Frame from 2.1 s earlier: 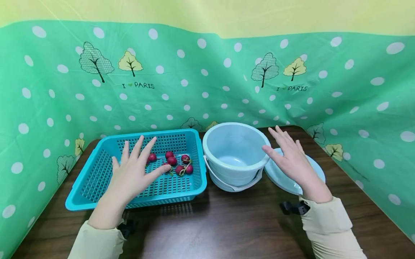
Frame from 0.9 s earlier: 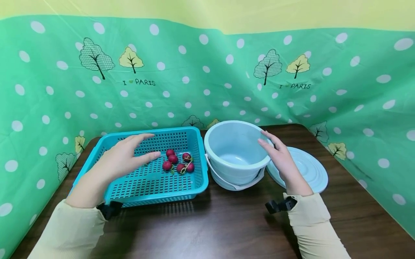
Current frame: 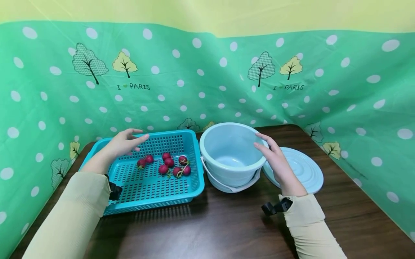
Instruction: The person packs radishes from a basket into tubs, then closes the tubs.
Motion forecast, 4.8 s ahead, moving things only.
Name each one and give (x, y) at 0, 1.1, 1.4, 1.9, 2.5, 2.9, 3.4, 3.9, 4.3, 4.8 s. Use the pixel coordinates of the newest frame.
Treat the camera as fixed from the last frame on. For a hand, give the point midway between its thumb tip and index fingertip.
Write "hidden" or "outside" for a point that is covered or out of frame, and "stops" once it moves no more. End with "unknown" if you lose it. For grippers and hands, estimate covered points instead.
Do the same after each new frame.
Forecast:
red radish: (141, 163) (141, 163) (141, 163) (141, 163) (143, 164) (143, 164) (145, 166) (148, 167) (149, 170) (147, 173)
left hand: (151, 133) (148, 147) (147, 153) (151, 158) (148, 160) (147, 162) (151, 165) (154, 166) (156, 168) (156, 173)

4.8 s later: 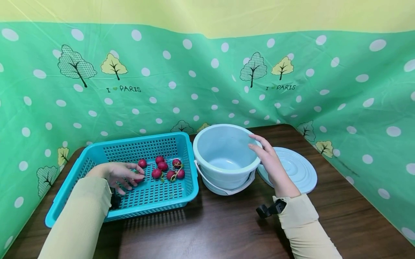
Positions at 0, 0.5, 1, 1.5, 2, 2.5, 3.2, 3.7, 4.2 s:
red radish: (139, 177) (139, 176) (141, 173) (145, 165) (148, 154) (160, 150) (174, 147) (183, 147) (194, 146)
left hand: (148, 177) (147, 179) (150, 176) (154, 167) (158, 156) (170, 152) (185, 148) (194, 148) (206, 146)

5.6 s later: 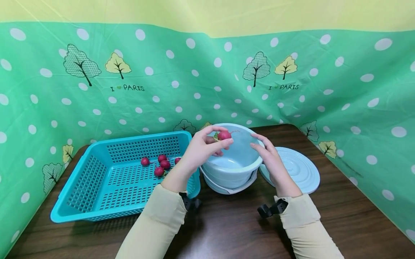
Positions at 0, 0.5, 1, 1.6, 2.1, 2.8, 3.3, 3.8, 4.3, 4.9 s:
red radish: (224, 136) (232, 133) (233, 135) (232, 137) (232, 138) hidden hidden hidden hidden hidden
left hand: (236, 136) (244, 132) (245, 135) (245, 138) (244, 139) (243, 137) (239, 131) (226, 132) (202, 136) (194, 142)

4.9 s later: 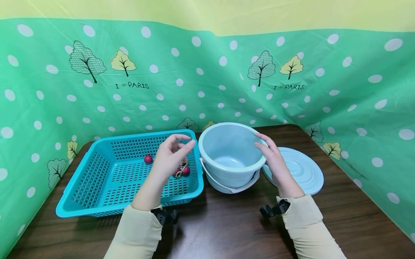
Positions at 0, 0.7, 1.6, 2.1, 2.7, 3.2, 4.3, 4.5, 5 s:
red radish with leafy stem: (177, 173) (177, 173) (177, 173) (177, 173) (177, 173) (177, 173) (177, 172) (177, 171) (181, 165)
left hand: (198, 140) (210, 148) (200, 141) (191, 147) (185, 161) (184, 168) (185, 172) (185, 171) (188, 167)

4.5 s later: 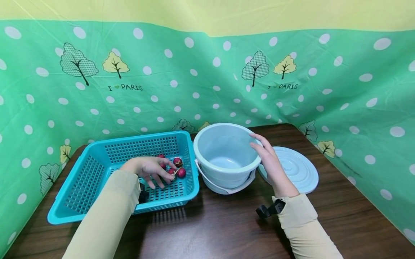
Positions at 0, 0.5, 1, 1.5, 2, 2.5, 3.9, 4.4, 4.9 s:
red radish with leafy stem: (171, 173) (175, 167) (176, 161) (177, 153) (186, 152) (189, 150) (209, 155) (211, 155) (215, 155)
left hand: (181, 173) (183, 168) (184, 162) (186, 155) (196, 154) (198, 151) (217, 158) (220, 158) (225, 158)

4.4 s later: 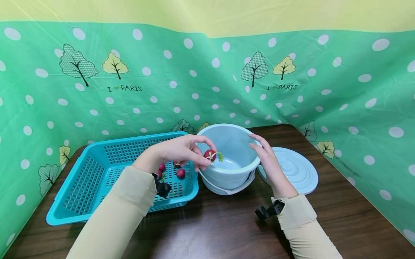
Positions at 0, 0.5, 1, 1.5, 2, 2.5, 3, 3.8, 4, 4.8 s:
red radish with leafy stem: (210, 155) (214, 155) (218, 152) (220, 146) (222, 143) (221, 143) hidden hidden hidden hidden
left hand: (219, 158) (224, 158) (228, 154) (229, 148) (233, 144) (232, 144) (231, 143) (218, 143) (212, 146) (201, 158)

